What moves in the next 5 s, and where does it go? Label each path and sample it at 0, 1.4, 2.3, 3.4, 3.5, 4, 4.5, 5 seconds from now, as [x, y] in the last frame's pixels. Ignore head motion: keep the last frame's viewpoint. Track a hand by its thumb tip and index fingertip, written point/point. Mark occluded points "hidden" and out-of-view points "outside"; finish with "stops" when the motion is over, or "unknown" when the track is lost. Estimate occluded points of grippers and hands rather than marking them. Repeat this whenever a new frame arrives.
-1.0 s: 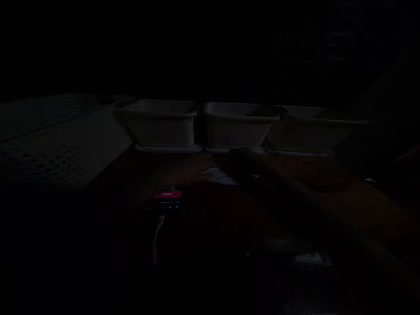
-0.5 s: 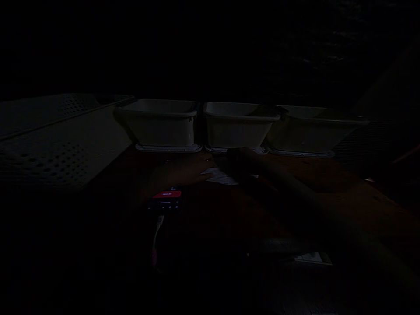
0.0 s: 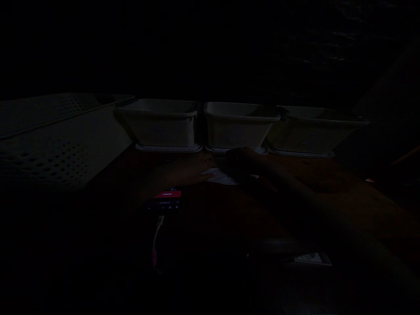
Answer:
right hand: [233, 161]/[227, 163] [230, 162]/[223, 159] [228, 161]/[224, 157] [233, 158]/[227, 157] stops

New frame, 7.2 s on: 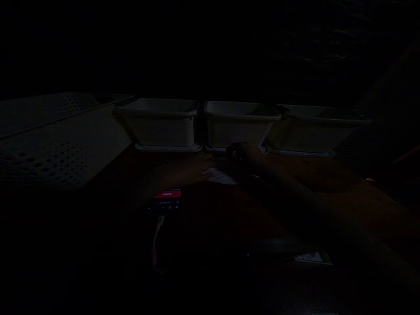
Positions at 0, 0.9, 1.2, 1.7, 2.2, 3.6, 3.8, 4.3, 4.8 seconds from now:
left hand: [213, 175]/[223, 167] [212, 175]/[225, 166] [213, 176]/[222, 167] [212, 175]/[222, 168] [213, 175]/[222, 166] [212, 175]/[220, 167] [212, 174]/[220, 168] [211, 174]/[223, 165] [207, 160]/[216, 153]

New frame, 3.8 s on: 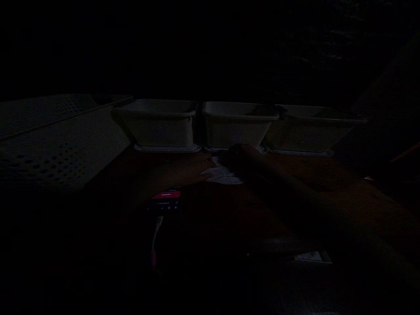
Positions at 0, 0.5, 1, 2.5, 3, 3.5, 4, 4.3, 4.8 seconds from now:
left hand: [211, 175]/[219, 168] [211, 175]/[222, 165] [206, 161]/[215, 153] [208, 161]/[211, 158] [213, 168]/[215, 156] [210, 167]/[208, 164] [211, 168]/[212, 163] [210, 168]/[210, 165] [209, 166]/[213, 159]
right hand: [229, 158]/[230, 159] [223, 161]/[224, 162] [222, 160]/[221, 157] [229, 144]/[230, 146] [222, 161]/[227, 164] [224, 156]/[238, 161] [228, 154]/[243, 162] [230, 152]/[243, 160] [231, 151]/[241, 159]

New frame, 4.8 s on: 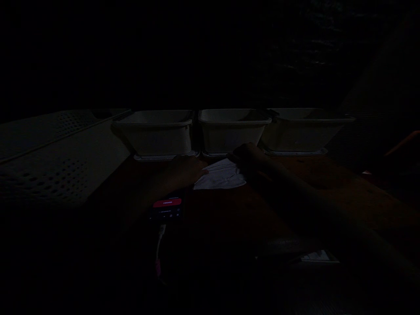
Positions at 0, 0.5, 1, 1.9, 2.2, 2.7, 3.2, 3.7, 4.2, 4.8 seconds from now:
left hand: [208, 171]/[212, 164] [203, 169]/[208, 165] [210, 170]/[209, 165] [207, 169]/[208, 166] [199, 169]/[211, 165] [196, 168]/[208, 162] [201, 167]/[209, 161] stops
right hand: [229, 155]/[239, 162] [222, 167]/[223, 166] [226, 170]/[225, 168] [228, 160]/[232, 160] [228, 160]/[234, 161] [228, 158]/[232, 158] [228, 158]/[235, 158] [229, 158]/[237, 159] stops

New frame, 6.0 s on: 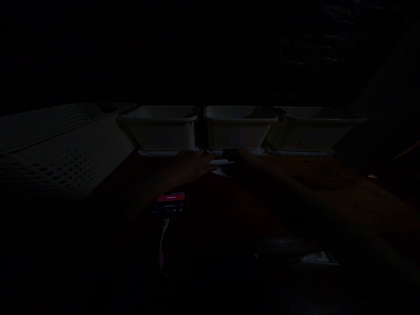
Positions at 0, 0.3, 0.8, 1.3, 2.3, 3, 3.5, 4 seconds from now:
left hand: [213, 168]/[212, 160] [205, 166]/[211, 161] [206, 167]/[212, 163] [206, 167]/[212, 163] [210, 172]/[216, 167] stops
right hand: [229, 166]/[224, 163] [227, 167]/[226, 164] [231, 165]/[232, 158] [234, 165]/[231, 161] [236, 168]/[232, 165] [241, 163]/[239, 162] [239, 162]/[238, 160] [238, 161]/[239, 158]

